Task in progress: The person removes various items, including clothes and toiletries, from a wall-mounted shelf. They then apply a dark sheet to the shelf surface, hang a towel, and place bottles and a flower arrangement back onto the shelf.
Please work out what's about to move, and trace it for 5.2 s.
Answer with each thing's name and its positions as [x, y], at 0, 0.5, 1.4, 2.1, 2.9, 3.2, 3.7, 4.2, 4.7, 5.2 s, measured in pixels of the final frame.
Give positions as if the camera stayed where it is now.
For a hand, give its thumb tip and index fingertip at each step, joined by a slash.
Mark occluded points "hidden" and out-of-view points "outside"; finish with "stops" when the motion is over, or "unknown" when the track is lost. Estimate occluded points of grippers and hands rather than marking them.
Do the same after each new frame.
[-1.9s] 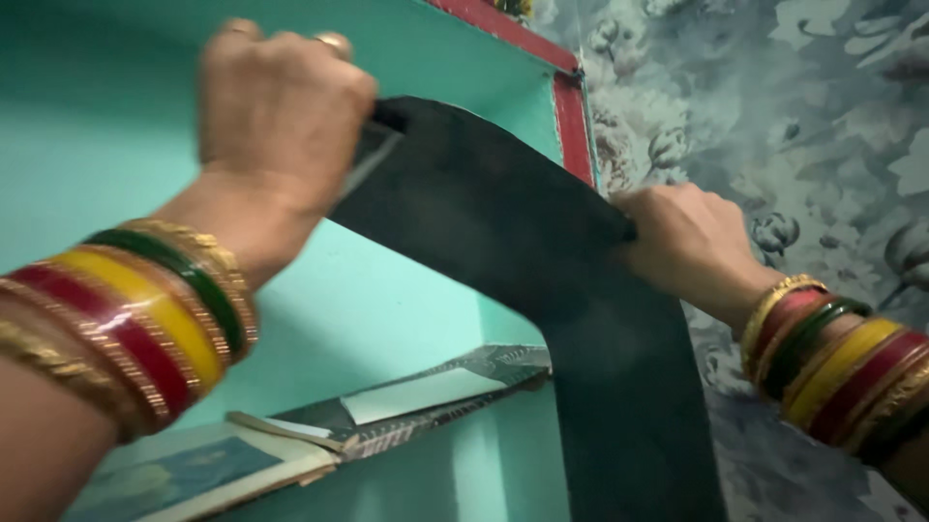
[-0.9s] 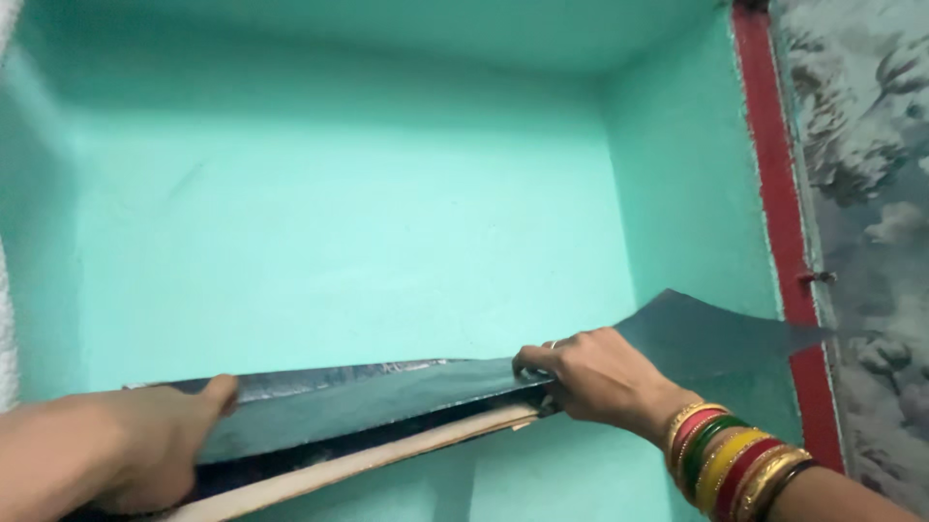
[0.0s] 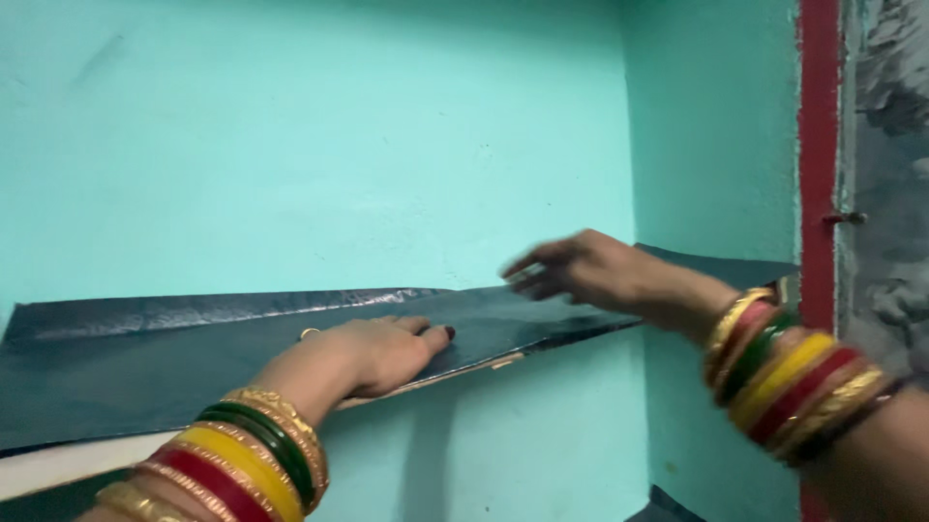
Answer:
dark blue-grey liner sheet: [421, 319] [403, 341] [435, 342] [442, 270] stops
left hand: [445, 329]/[425, 318] [370, 330]/[340, 346] [469, 395]/[390, 320] [525, 478]/[517, 428] outside outside outside outside outside unknown
right hand: [566, 286]/[513, 277] [405, 321]/[401, 324] [542, 300]/[538, 312] [627, 327]/[631, 268] outside outside outside outside unknown

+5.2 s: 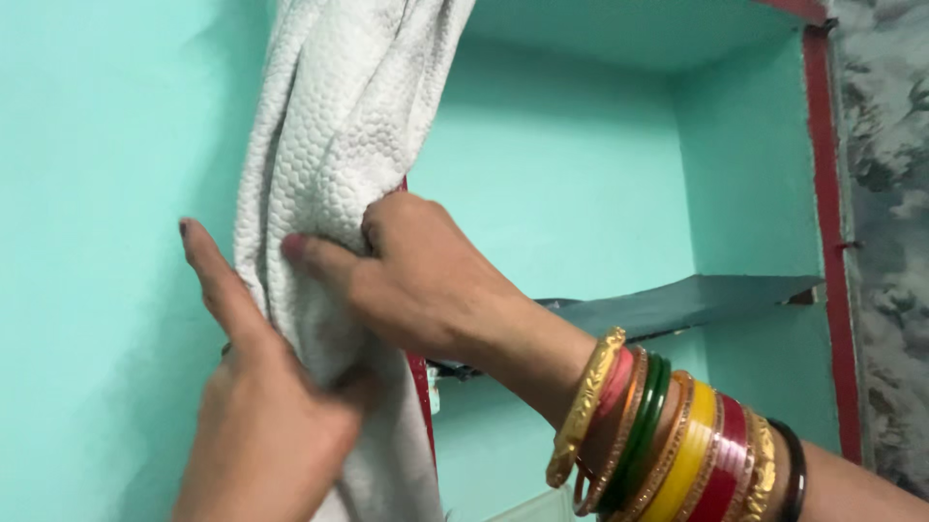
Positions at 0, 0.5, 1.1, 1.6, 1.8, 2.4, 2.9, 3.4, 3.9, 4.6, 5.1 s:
white textured towel: [327, 261] [237, 239] [320, 289] [289, 403] [338, 426] [385, 337] [323, 348] [309, 346] [320, 323] [345, 331] [349, 341]
left hand: [370, 349]/[185, 248] [202, 330]/[119, 271] [317, 400]/[377, 348] [374, 427]/[352, 404] [367, 428]/[342, 395] [333, 371]/[330, 330] [349, 436]/[313, 284] [260, 357]/[335, 319] [332, 409]/[342, 312] [363, 325]/[404, 312] [337, 318]/[389, 345]
right hand: [298, 250]/[351, 274] [285, 322]/[325, 252] [314, 500]/[292, 494] outside outside [402, 299]/[402, 323] [320, 327]/[345, 297] [349, 346]/[340, 297] [357, 360]/[352, 336] [409, 362]/[420, 349] [370, 411]/[377, 397]

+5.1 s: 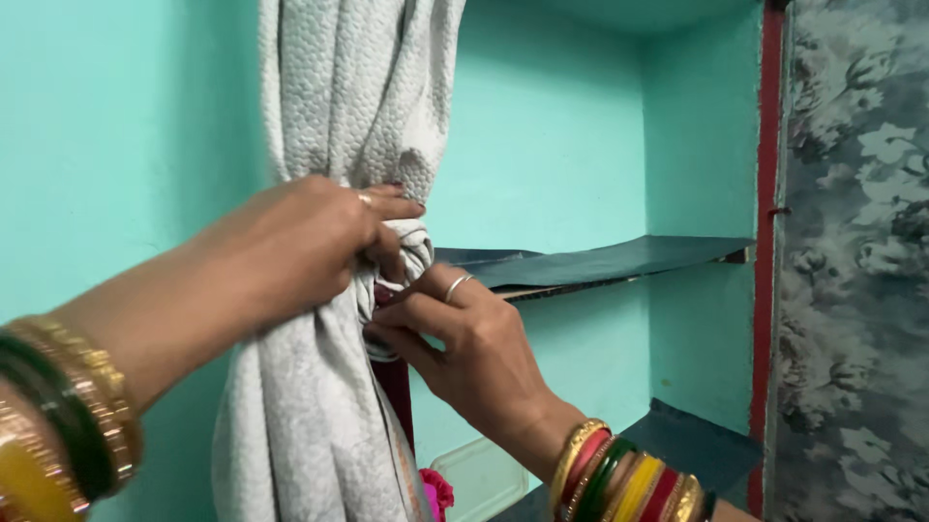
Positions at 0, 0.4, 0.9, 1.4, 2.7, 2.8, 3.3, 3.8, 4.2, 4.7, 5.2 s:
white textured towel: [348, 276] [343, 274] [313, 290] [283, 335] outside stops
clear plastic lid: [476, 481] [476, 481] [476, 481] [476, 481] [476, 481] [476, 481] [476, 481] [537, 497] [601, 438] [750, 483] outside
left hand: [341, 249]/[391, 278] [282, 289]/[373, 283] [292, 420]/[315, 351] [297, 474]/[303, 404] outside outside/[482, 520] [508, 494]/[486, 461] [512, 487]/[511, 481] [569, 448]/[553, 454] [669, 488]/[638, 486] outside
right hand: [379, 335]/[386, 322] [359, 336]/[406, 316] [332, 322]/[359, 238] [294, 331]/[311, 254] [544, 493]/[534, 453] [546, 507]/[538, 470] [544, 509]/[536, 458] [559, 499]/[570, 437] [628, 439]/[649, 429] [772, 447]/[768, 471] outside

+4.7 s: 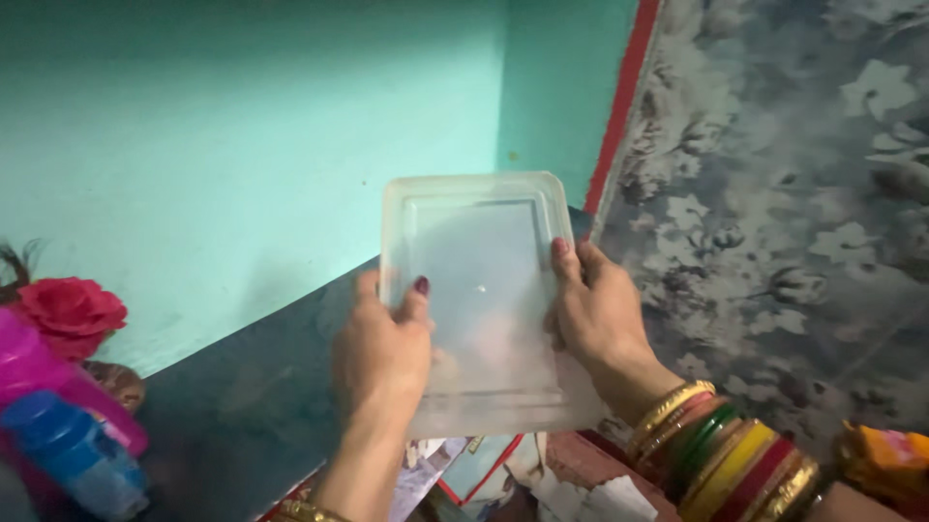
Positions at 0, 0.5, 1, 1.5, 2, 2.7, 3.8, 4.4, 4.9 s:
clear plastic lid: [486, 304] [563, 403] [535, 414] hidden hidden hidden hidden hidden hidden
small blue bottle: [76, 454] [76, 454] [76, 454] [76, 454] [76, 454] [76, 454] hidden hidden outside
left hand: [423, 296]/[392, 293] [519, 424]/[503, 420] [506, 429]/[474, 413] [493, 414]/[482, 398] [428, 360]/[423, 335] [207, 411]/[75, 451] unknown
right hand: [557, 239]/[549, 265] [625, 404]/[617, 423] [582, 437]/[569, 438] [527, 396]/[516, 386] [458, 353]/[454, 352] [286, 374]/[286, 347] outside outside outside

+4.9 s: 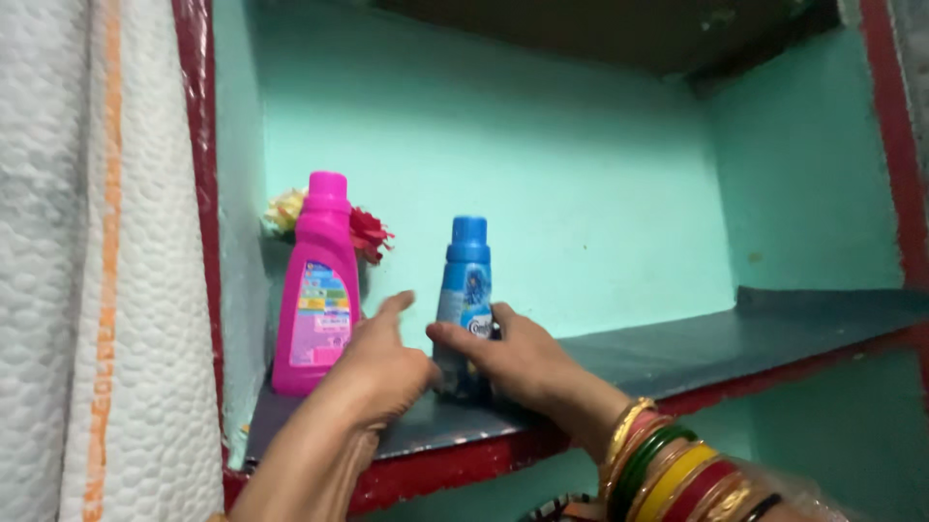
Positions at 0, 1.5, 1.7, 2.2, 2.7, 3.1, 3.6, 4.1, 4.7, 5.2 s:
small blue bottle: [464, 304] outside outside outside outside outside outside stops
pink bottle: [318, 290] outside outside outside outside outside outside stops
vase with red and yellow flowers: [341, 235] [341, 235] [341, 235] [341, 235] [341, 235] [341, 235] [341, 235] [341, 235] [346, 248] [409, 265]
left hand: [427, 368]/[398, 296] outside/[625, 497] outside outside outside outside outside [437, 252]/[400, 215] [379, 302]/[316, 290] [400, 336]/[335, 295]
right hand: [435, 329]/[471, 333] outside outside outside outside outside outside/[744, 506] [553, 318]/[548, 271] [455, 330]/[491, 291] [462, 336]/[491, 304]

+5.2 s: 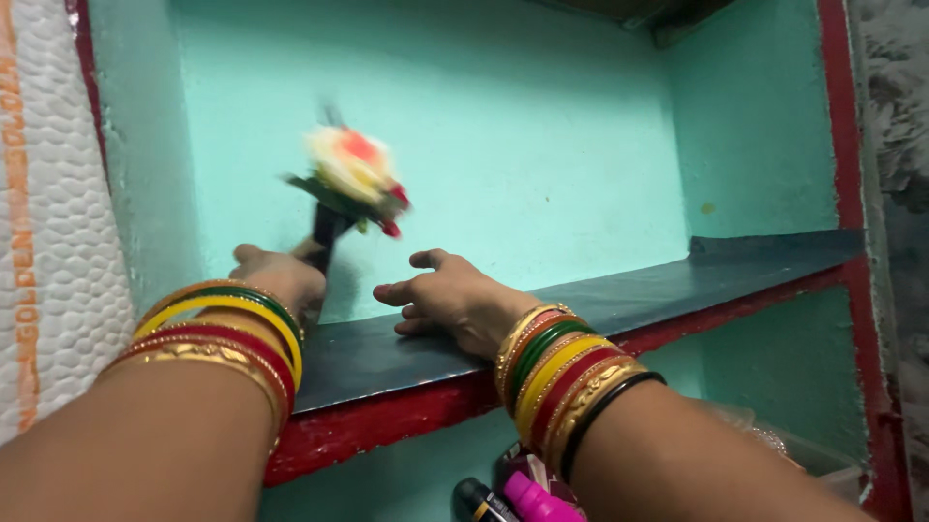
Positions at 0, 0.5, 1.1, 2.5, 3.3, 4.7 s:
vase with red and yellow flowers: [331, 225] [455, 209] [703, 236] [786, 434] [696, 482] hidden
left hand: [321, 295]/[252, 254] [467, 237]/[431, 252] [712, 266]/[667, 293] outside/[665, 507] outside [542, 446]/[513, 363]
right hand: [380, 291]/[415, 265] [487, 222]/[480, 262] [743, 261]/[722, 309] [802, 471]/[829, 485] [694, 500]/[701, 506] [588, 419]/[581, 338]

